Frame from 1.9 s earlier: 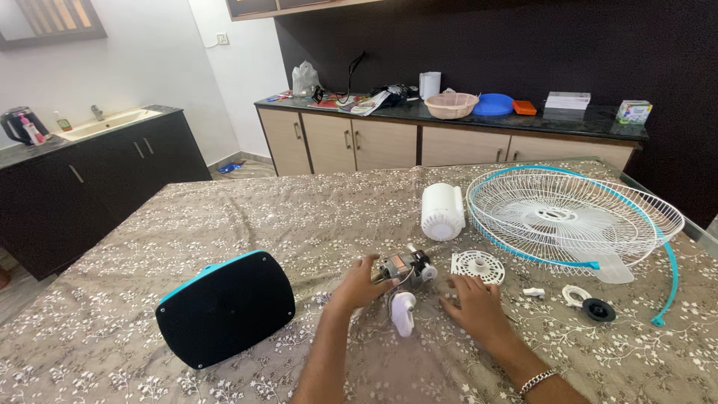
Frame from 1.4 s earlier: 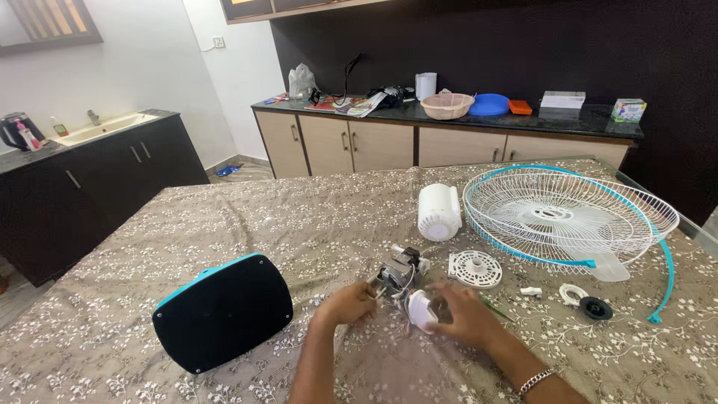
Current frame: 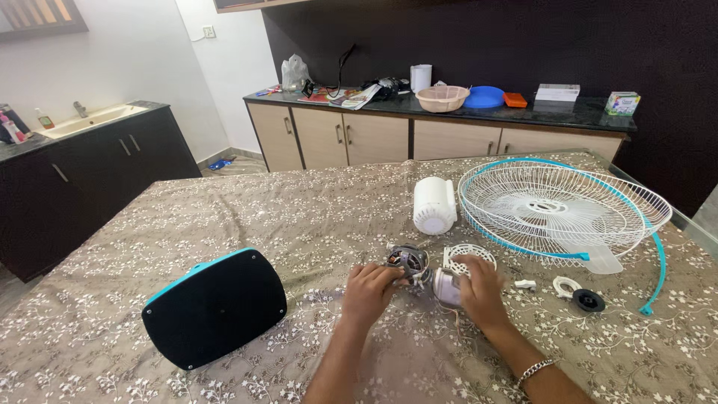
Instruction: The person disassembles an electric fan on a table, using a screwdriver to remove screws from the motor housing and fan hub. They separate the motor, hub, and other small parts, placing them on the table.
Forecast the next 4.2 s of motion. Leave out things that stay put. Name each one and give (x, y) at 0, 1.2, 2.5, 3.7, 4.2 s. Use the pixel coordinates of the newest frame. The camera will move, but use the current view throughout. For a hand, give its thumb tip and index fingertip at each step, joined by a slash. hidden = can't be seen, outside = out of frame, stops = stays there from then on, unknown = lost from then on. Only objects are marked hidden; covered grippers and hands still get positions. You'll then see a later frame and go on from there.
left hand: (403, 284)/(399, 275) (373, 249)/(360, 254) (411, 297)/(410, 259) (395, 288)/(382, 269) (403, 298)/(386, 259)
right hand: (460, 272)/(451, 258) (418, 325)/(410, 291) (427, 297)/(433, 270) (428, 301)/(424, 292) (427, 303)/(422, 293)

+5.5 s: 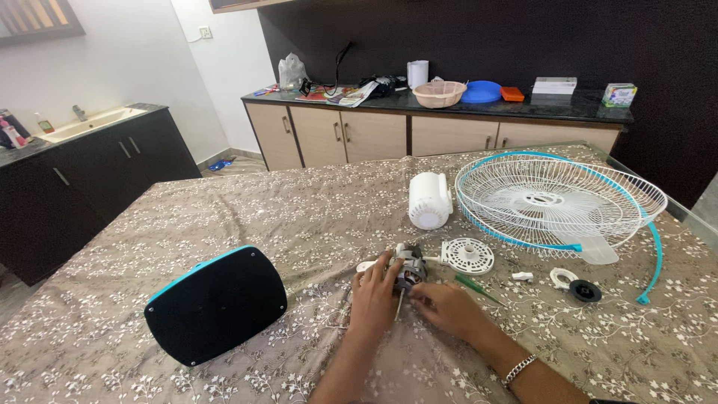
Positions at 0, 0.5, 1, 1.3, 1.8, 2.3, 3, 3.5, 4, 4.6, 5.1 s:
round white perforated motor cover: (468, 256) (468, 256) (468, 256) (468, 256) (467, 254) (465, 238) (412, 266) (414, 267) (413, 264) (415, 264) (415, 269)
left hand: (397, 296)/(397, 258) (397, 296)/(400, 264) (417, 293)/(406, 255) (418, 293)/(400, 255) (417, 291)/(403, 252) (413, 279)/(395, 273) (413, 282)/(409, 266) (412, 280)/(406, 264) (418, 296)/(398, 245) (420, 277)/(412, 262) (415, 275)/(411, 265)
right hand: (413, 304)/(412, 296) (416, 307)/(407, 299) (428, 289)/(419, 276) (429, 291)/(421, 278) (459, 262)/(465, 232) (469, 239)/(470, 229) (418, 277)/(416, 256) (423, 275)/(419, 261) (421, 267)/(419, 257) (418, 270)/(418, 258) (436, 274)/(448, 233)

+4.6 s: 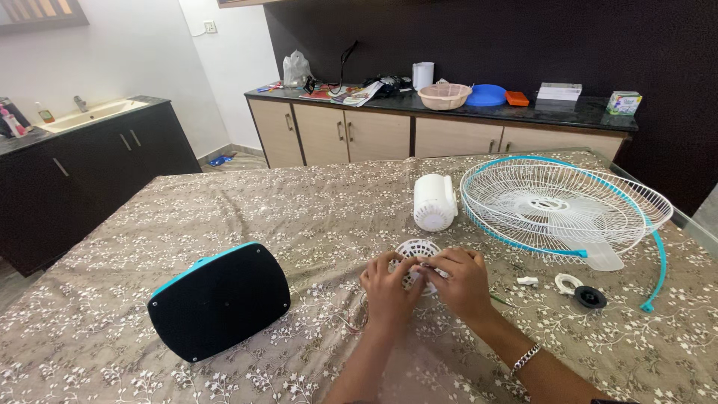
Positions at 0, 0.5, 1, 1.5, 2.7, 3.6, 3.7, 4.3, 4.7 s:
right hand: (421, 271)/(421, 260) (439, 277)/(451, 236) (420, 307)/(439, 244) (421, 300)/(442, 246) (414, 303)/(433, 248) (417, 303)/(436, 249) (417, 301)/(434, 248) (413, 302)/(436, 245) (415, 300)/(440, 249)

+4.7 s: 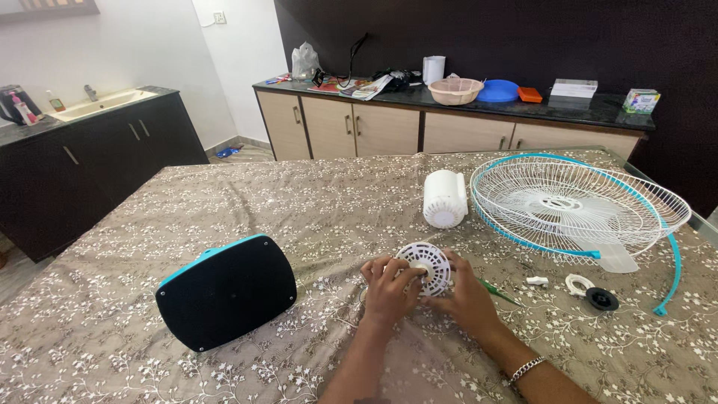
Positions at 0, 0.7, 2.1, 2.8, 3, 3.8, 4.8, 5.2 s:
right hand: (422, 300)/(448, 249) (419, 301)/(446, 253) (420, 305)/(448, 256) (461, 258)/(462, 260) (470, 263)/(474, 267) (498, 284)/(500, 279) (451, 286)/(448, 286) (439, 311)/(435, 306)

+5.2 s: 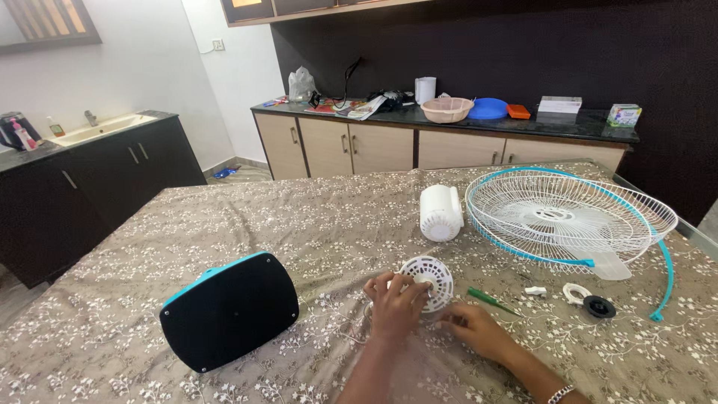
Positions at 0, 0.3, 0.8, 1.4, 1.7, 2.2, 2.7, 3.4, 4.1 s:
right hand: (440, 327)/(436, 322) (442, 324)/(436, 319) (441, 321)/(437, 316) (442, 320)/(439, 313) (438, 321)/(437, 317) (447, 313)/(447, 308) (453, 294)/(447, 285) (446, 289)/(441, 284) (441, 285)/(442, 281)

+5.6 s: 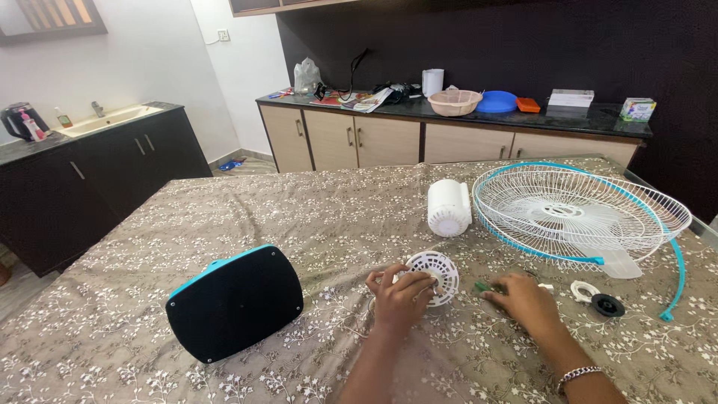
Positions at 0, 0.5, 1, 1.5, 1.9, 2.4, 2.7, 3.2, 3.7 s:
green-handled screwdriver: (486, 287) (492, 265) (471, 293) (468, 293) (466, 290) (466, 290) (466, 291) (453, 291) (454, 294)
right hand: (484, 298)/(492, 291) (486, 273)/(485, 262) (466, 296)/(469, 285) (459, 296)/(461, 284) (459, 292)/(459, 277) (460, 294)/(464, 275) (460, 297)/(457, 282) (449, 307)/(450, 295) (455, 308)/(457, 291)

